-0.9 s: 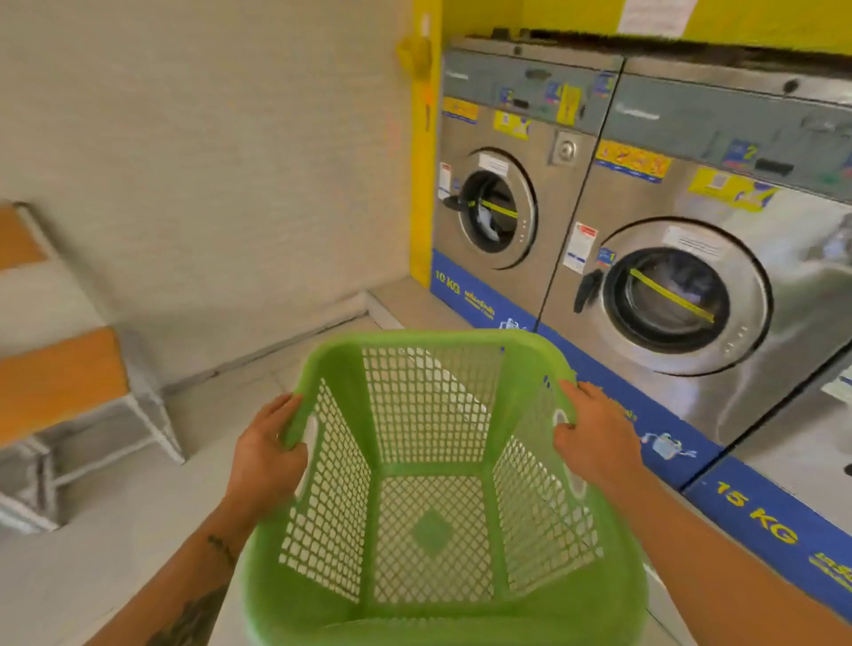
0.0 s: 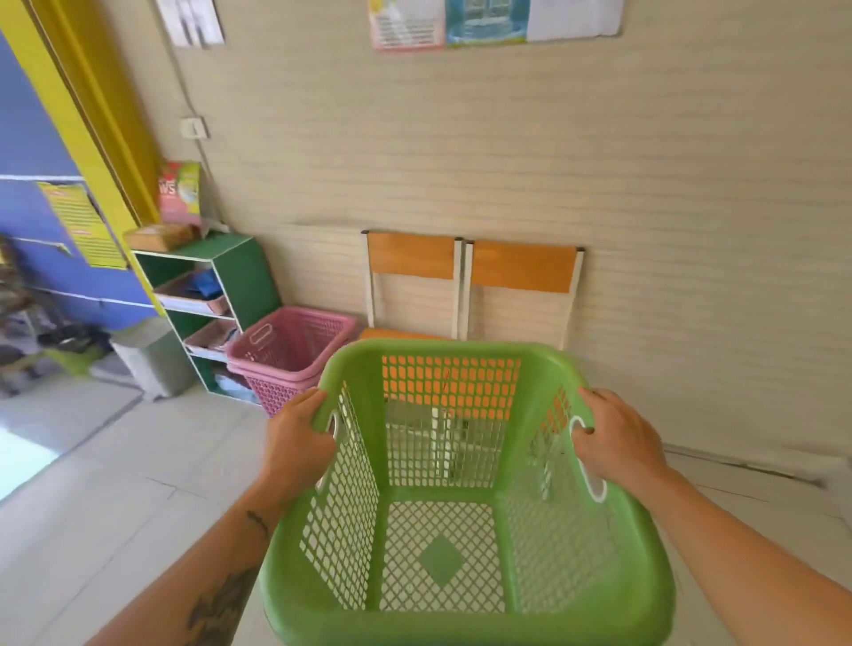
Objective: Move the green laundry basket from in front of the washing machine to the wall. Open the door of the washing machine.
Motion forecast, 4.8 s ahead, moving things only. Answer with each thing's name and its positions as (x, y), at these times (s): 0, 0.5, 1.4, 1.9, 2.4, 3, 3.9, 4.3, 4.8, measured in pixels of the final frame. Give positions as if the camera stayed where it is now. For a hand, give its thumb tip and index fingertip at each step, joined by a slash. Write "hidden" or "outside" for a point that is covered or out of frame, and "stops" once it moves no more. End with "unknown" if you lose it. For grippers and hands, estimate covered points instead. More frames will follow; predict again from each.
green plastic laundry basket: (455, 499) (322, 356) (251, 250) (257, 273) (270, 307) (273, 313) (273, 313) hidden hidden
left hand: (321, 431)/(327, 391) (205, 335)/(200, 305) (197, 225)/(201, 204) (226, 258)/(237, 242) (249, 300)/(251, 289) (259, 298)/(265, 297) (355, 236)/(375, 230) (477, 234)/(503, 224) (721, 275)/(743, 277)
right hand: (572, 415)/(575, 377) (398, 293)/(399, 271) (326, 243)/(334, 226) (318, 276)/(331, 261) (313, 315)/(330, 298) (309, 314)/(321, 310) (375, 269)/(405, 267) (495, 288)/(520, 294) (778, 392)/outside

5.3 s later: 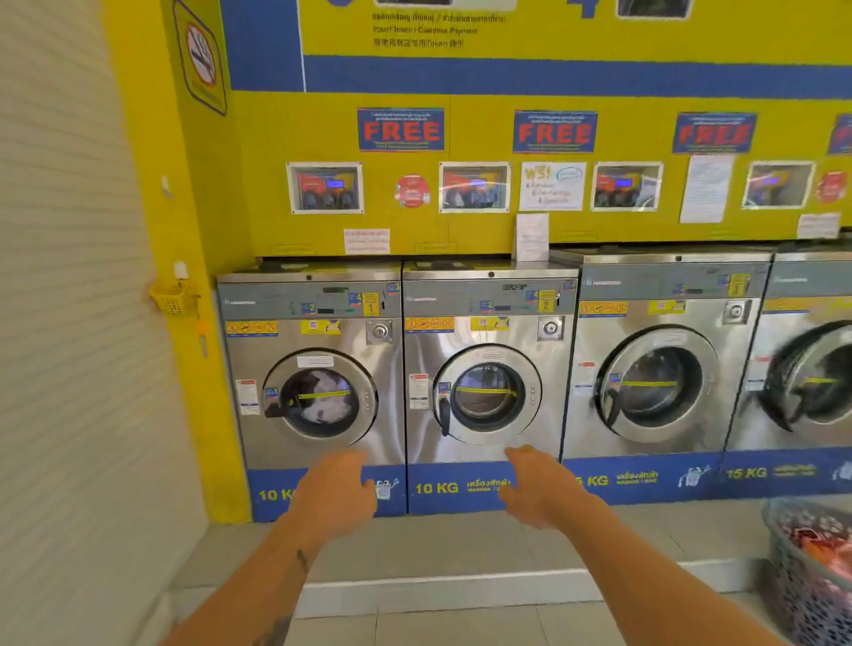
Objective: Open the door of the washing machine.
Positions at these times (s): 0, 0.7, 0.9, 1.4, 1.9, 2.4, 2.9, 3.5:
round steel washing machine door: (486, 396) (486, 396) (486, 396) (489, 387) (489, 393) (504, 412) (537, 418) (575, 417)
left hand: (372, 478)/(366, 466) (423, 366)/(425, 353) (442, 366)/(440, 353) (461, 370)/(451, 356) (455, 381)/(455, 365) (464, 377)/(477, 374) (521, 376)/(545, 362) (584, 377)/(590, 364)
right hand: (502, 484)/(509, 455) (491, 373)/(495, 359) (489, 361)/(491, 349) (481, 362)/(474, 344) (481, 368)/(477, 347) (498, 374)/(507, 363) (532, 405)/(543, 369) (613, 406)/(610, 389)

